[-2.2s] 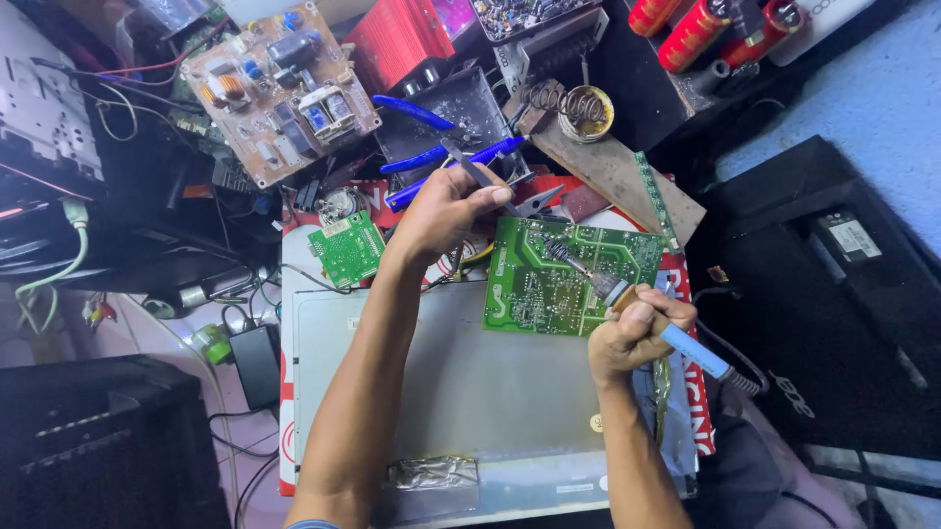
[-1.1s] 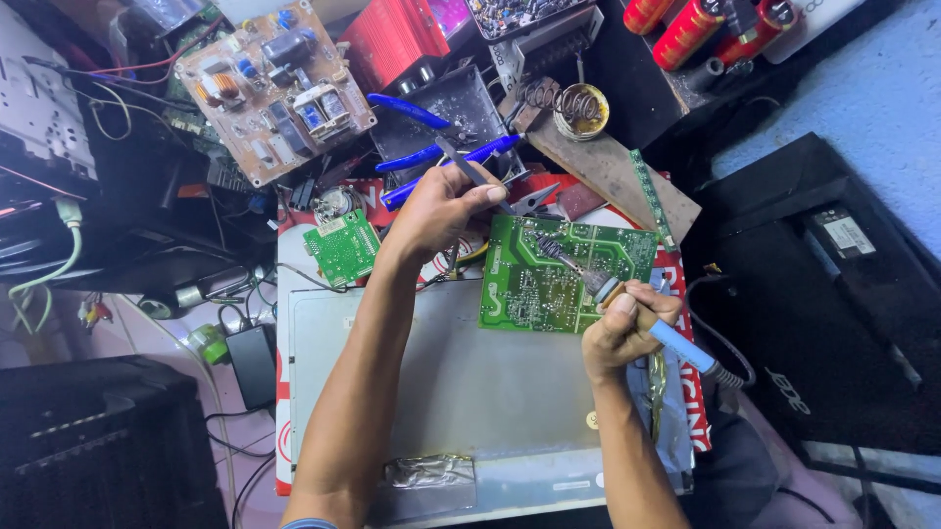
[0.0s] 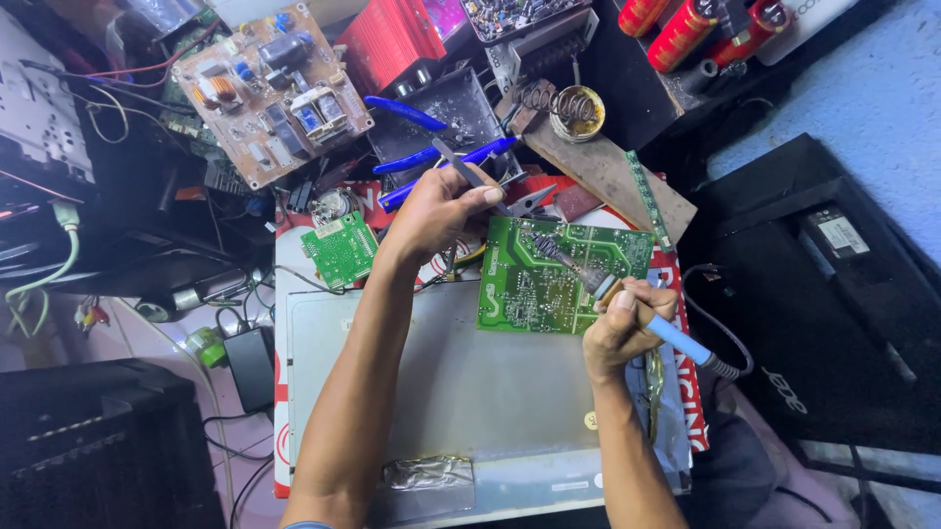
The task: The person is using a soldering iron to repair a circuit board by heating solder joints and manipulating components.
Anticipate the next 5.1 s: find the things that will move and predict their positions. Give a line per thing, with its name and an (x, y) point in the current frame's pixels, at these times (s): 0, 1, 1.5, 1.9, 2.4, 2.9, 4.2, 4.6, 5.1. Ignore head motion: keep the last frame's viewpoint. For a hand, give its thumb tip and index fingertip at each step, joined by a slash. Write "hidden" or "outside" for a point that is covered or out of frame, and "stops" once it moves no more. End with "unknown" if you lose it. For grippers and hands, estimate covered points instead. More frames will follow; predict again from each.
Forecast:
blue-handled soldering iron: (615, 294) (615, 299) (616, 296) (617, 292) (617, 295) (645, 291) (673, 313) (655, 304) (634, 290)
metal tweezers: (469, 173) (469, 173) (470, 173) (470, 172) (470, 172) (473, 173) (510, 188) (493, 181) (477, 177)
large green circuit board: (562, 276) (562, 276) (562, 276) (562, 276) (562, 276) (565, 277) (585, 293) (576, 285) (567, 280)
left hand: (501, 195)/(500, 199) (503, 195)/(500, 197) (503, 194)/(500, 197) (503, 193)/(502, 196) (503, 194)/(499, 196) (508, 196)/(506, 198) (546, 209)/(544, 217) (520, 201)/(520, 205) (508, 194)/(505, 200)
right hand: (634, 294)/(635, 294) (629, 302)/(633, 303) (632, 299)/(637, 300) (638, 298)/(642, 299) (631, 294)/(637, 300) (664, 295)/(658, 291) (713, 319)/(698, 314) (687, 308)/(675, 301) (658, 293)/(647, 288)

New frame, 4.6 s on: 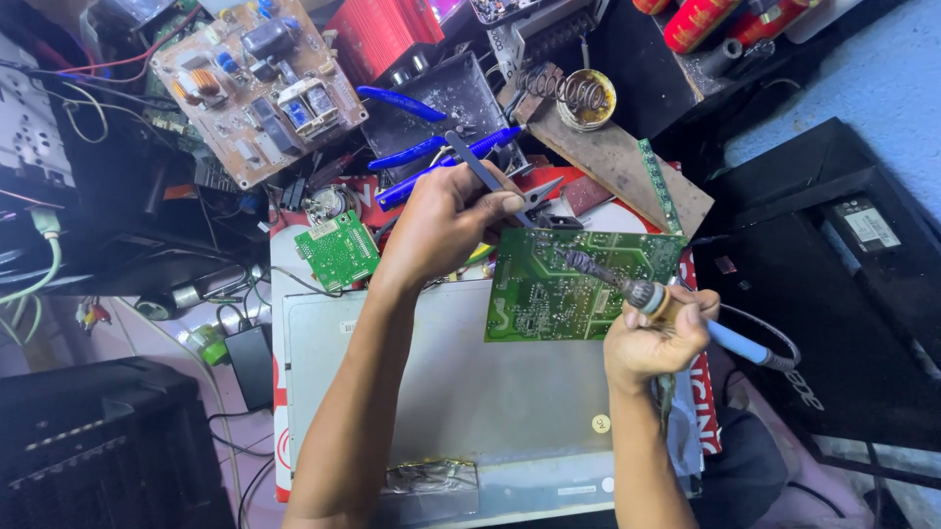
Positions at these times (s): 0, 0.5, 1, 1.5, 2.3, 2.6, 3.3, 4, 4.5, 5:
blue-handled soldering iron: (662, 303) (640, 288) (635, 285) (631, 283) stops
right hand: (696, 307)/(684, 300) (665, 292)/(654, 286) (653, 287)/(649, 288) (650, 275)/(647, 289) (647, 278)/(644, 292) (650, 276)/(645, 294) (648, 275)/(641, 283) (644, 275)/(634, 282) (649, 275)/(635, 287) (649, 277)/(637, 291)

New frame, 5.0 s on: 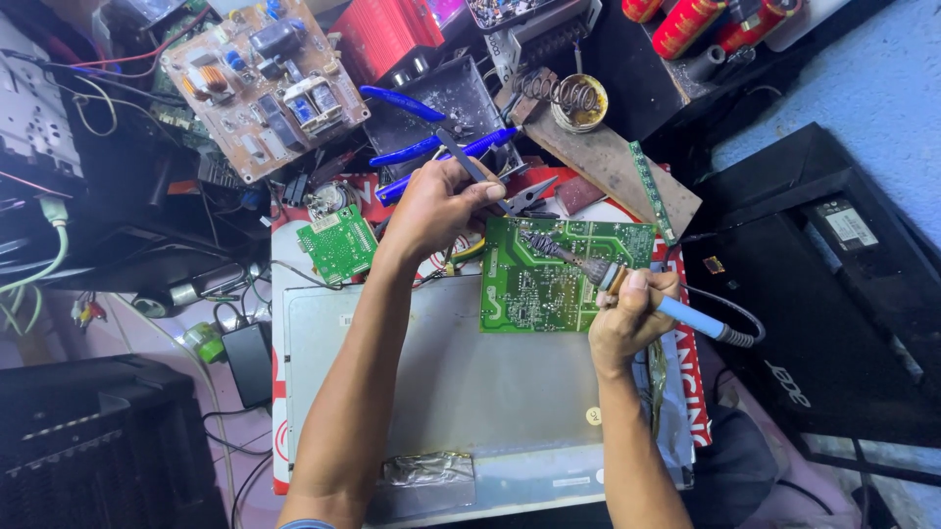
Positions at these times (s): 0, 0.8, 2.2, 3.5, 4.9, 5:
right hand: (640, 273)/(629, 287) (648, 275)/(637, 287) (642, 266)/(632, 274) (624, 279)/(647, 260) (638, 301)/(637, 290) (627, 301)/(630, 294)

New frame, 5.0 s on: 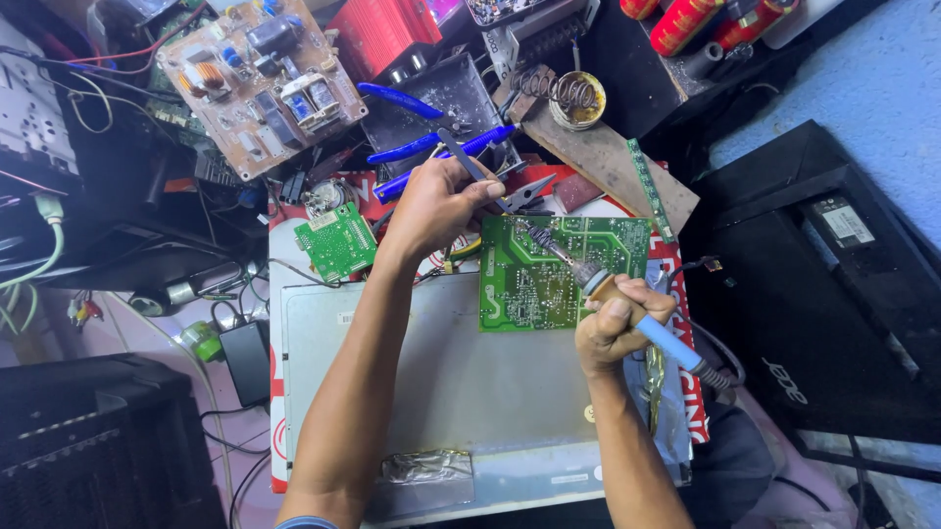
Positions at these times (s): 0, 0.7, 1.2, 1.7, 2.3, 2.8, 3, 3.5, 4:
blue-handled soldering iron: (609, 291) (575, 305) (579, 302) (575, 305) (579, 304) (578, 303) (579, 302) (565, 306) (568, 306)
right hand: (627, 300)/(630, 292) (575, 303)/(587, 309) (581, 304)/(591, 306) (574, 304)/(591, 308) (582, 303)/(592, 305) (579, 301)/(591, 303) (583, 300)/(593, 302) (562, 305)/(578, 310) (570, 305)/(583, 309)

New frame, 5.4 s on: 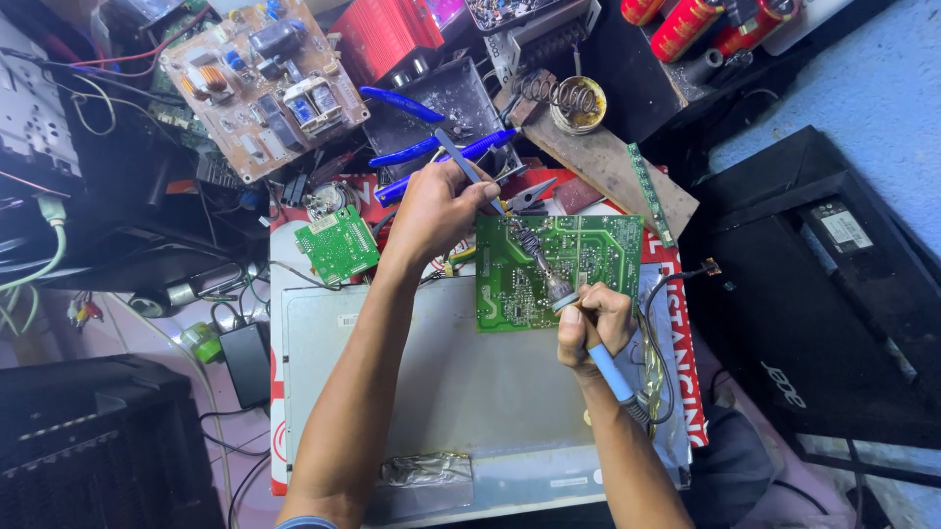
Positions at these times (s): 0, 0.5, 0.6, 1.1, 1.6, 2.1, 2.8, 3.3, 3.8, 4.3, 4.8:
left hand: (491, 189)/(496, 194) (495, 191)/(501, 195) (493, 191)/(497, 194) (492, 195)/(495, 197) (481, 175)/(485, 185) stops

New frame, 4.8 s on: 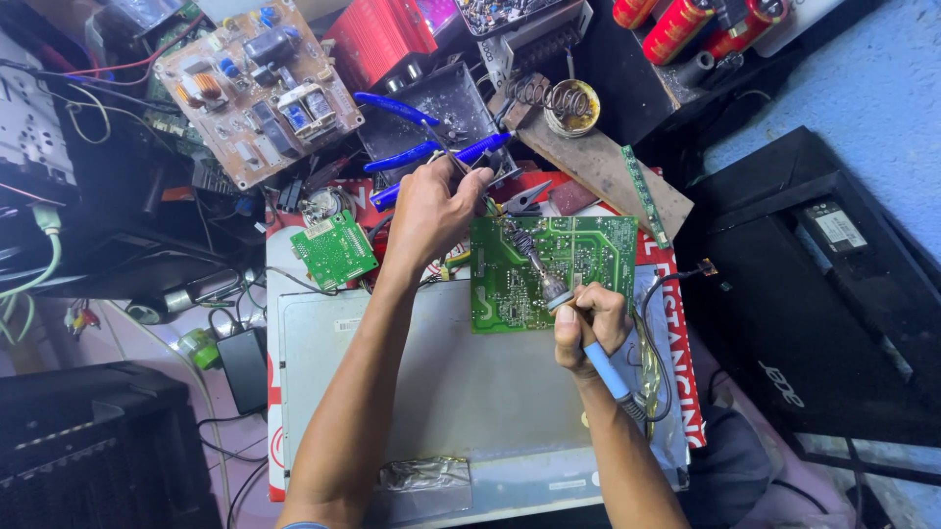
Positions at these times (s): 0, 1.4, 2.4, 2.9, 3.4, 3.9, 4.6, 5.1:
blue-handled soldering iron: (565, 307) (656, 276) (729, 283) (725, 282) (721, 280) (722, 275) (727, 269) (675, 266)
metal tweezers: (462, 168) (468, 168) (515, 221) (533, 293) (539, 295) (550, 265) (515, 192) (486, 177)
large green circuit board: (551, 273) (561, 277) (598, 305) (608, 308) (608, 306) (604, 302) (576, 294) (560, 286)
left hand: (481, 172)/(474, 193) (500, 182)/(495, 194) (554, 256)/(527, 263) (530, 310)/(533, 313) (521, 311)/(537, 310) (531, 284)/(529, 289) (539, 233)/(532, 235) (508, 204)/(506, 204)
right hand: (566, 305)/(577, 309) (626, 282)/(648, 257) (717, 306)/(714, 284) (721, 312)/(715, 286) (716, 306)/(708, 282) (717, 299)/(710, 278) (683, 251)/(726, 258) (685, 287)/(700, 262)

